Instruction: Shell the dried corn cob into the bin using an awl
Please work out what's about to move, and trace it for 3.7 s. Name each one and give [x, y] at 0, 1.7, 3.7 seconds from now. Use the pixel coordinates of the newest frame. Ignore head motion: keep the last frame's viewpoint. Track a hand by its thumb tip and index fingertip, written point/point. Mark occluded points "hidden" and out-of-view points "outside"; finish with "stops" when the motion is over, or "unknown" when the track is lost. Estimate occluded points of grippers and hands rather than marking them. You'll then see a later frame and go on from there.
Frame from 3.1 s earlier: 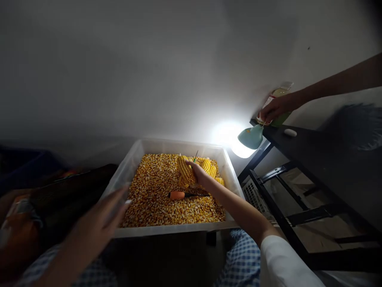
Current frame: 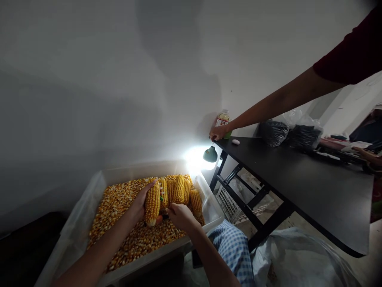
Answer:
dried yellow corn cob: [153, 203] [146, 197] [148, 191]
small green-handled awl: [164, 202] [166, 223] [167, 178]
left hand: [157, 183]/[160, 186] [146, 178]/[147, 183] [141, 175]/[150, 178]
right hand: [168, 210]/[170, 215] [166, 224]/[169, 228] [163, 177]/[163, 182]

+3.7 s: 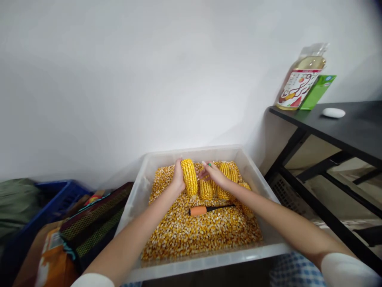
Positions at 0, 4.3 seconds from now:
small green-handled awl: [208, 165] [198, 181]
right hand: [203, 163]/[204, 169] [203, 187]/[204, 187]

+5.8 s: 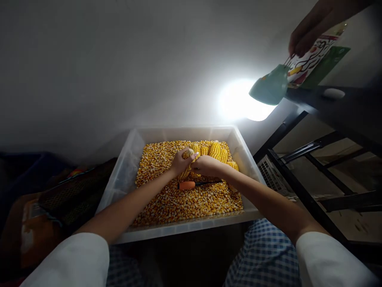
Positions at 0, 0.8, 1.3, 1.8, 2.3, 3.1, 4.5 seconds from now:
left hand: [195, 155]/[191, 159] [185, 146]/[186, 152] [190, 150]/[187, 155] [196, 157]/[192, 160] [184, 145]/[184, 151] [182, 145]/[184, 151] [190, 148]/[187, 153]

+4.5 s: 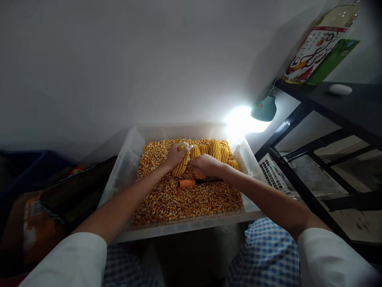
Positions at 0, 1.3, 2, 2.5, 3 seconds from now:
left hand: [191, 147]/[187, 152] [188, 146]/[184, 152] [187, 146]/[184, 152] [190, 148]/[186, 155] [195, 156]/[192, 159]

